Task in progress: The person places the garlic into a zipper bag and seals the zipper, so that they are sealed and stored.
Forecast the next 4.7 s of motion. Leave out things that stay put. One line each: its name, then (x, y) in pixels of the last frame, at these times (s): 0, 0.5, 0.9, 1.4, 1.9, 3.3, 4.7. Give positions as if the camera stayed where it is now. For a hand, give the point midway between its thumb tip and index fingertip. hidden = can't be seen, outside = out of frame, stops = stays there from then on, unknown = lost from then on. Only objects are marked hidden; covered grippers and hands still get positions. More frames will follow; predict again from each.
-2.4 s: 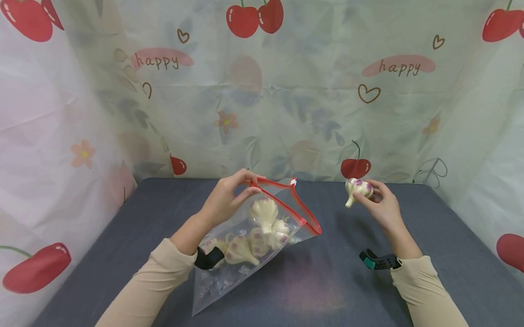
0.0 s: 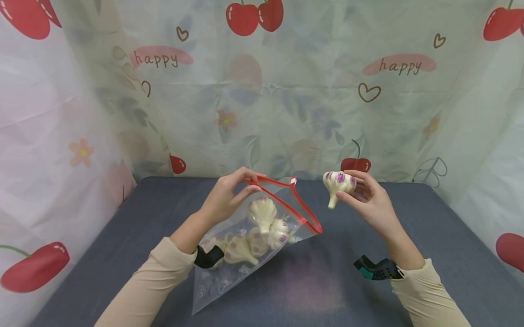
white and purple garlic bulb: (338, 183) (330, 186) (323, 190) (314, 193) (308, 195) (293, 201) (261, 221)
right hand: (339, 182) (331, 185) (323, 188) (315, 192) (308, 195) (294, 202) (280, 208)

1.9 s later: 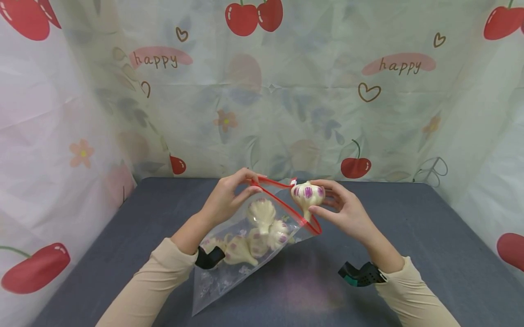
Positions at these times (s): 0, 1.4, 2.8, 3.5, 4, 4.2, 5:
clear zipper bag with red seal: (252, 237) (251, 238) (250, 240) (250, 241) (251, 243) (251, 245) (255, 248)
white and purple garlic bulb: (308, 195) (293, 202) (261, 221) (259, 220) (259, 221) (261, 223) (269, 222)
left hand: (260, 188) (262, 188) (263, 189) (264, 190) (267, 193) (270, 196) (292, 210)
right hand: (309, 195) (294, 202) (280, 209) (300, 201) (300, 195) (297, 198) (302, 199)

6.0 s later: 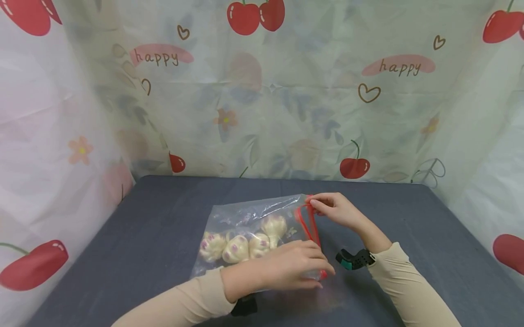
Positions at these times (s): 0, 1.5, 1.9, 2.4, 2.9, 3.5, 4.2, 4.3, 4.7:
clear zipper bag with red seal: (257, 242) (259, 229) (259, 230) (260, 228) (259, 229) (261, 230) stops
white and purple garlic bulb: (274, 226) (284, 218) (285, 219) (286, 219) stops
left hand: (325, 276) (294, 279) (287, 282) (274, 282) (262, 283) (268, 279) (312, 201) (315, 198) (323, 203)
right hand: (306, 201) (320, 207) (320, 211) (322, 218) unknown

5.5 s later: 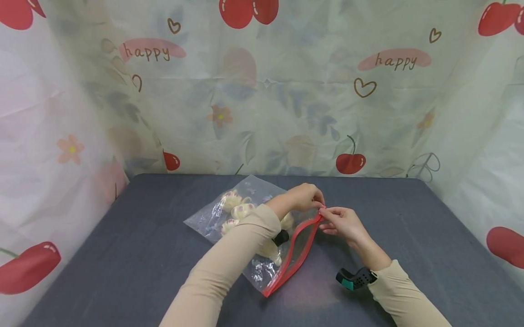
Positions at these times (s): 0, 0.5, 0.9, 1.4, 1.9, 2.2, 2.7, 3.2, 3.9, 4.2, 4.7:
left hand: (321, 206) (320, 205) (319, 203) (317, 201) (316, 199) (316, 200) (316, 198) (316, 198) stops
right hand: (317, 209) (315, 211) (311, 215) (308, 219) (307, 222) (305, 224) (303, 227) (301, 232) (298, 241) (289, 253) (288, 255)

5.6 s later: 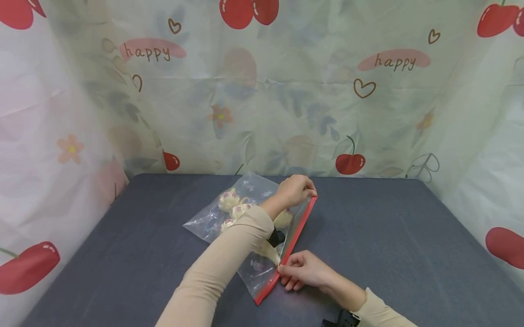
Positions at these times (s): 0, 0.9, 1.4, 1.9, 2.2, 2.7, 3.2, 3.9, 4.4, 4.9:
clear zipper bag with red seal: (252, 231) (252, 230) (251, 230) (251, 230) (251, 230) (252, 230) (255, 232) (256, 232) (256, 232) (263, 231)
left hand: (315, 193) (312, 190) (311, 188) (311, 185) (311, 185) (312, 187) (293, 181) (220, 191) (216, 204) (217, 220)
right hand: (278, 269) (272, 279) (270, 284) (265, 292) (263, 295) (266, 298) (284, 271) (295, 234) (300, 230) (311, 220)

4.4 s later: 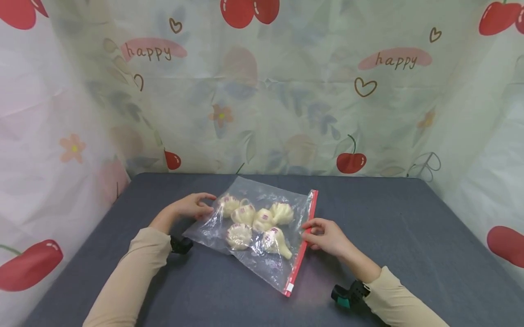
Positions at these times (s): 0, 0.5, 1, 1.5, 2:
clear zipper bag with red seal: (256, 231) (263, 230) (267, 232) stops
left hand: (217, 203) (218, 219) (219, 228) (220, 229) (223, 216)
right hand: (300, 229) (311, 219) (316, 217) (318, 218) (319, 224)

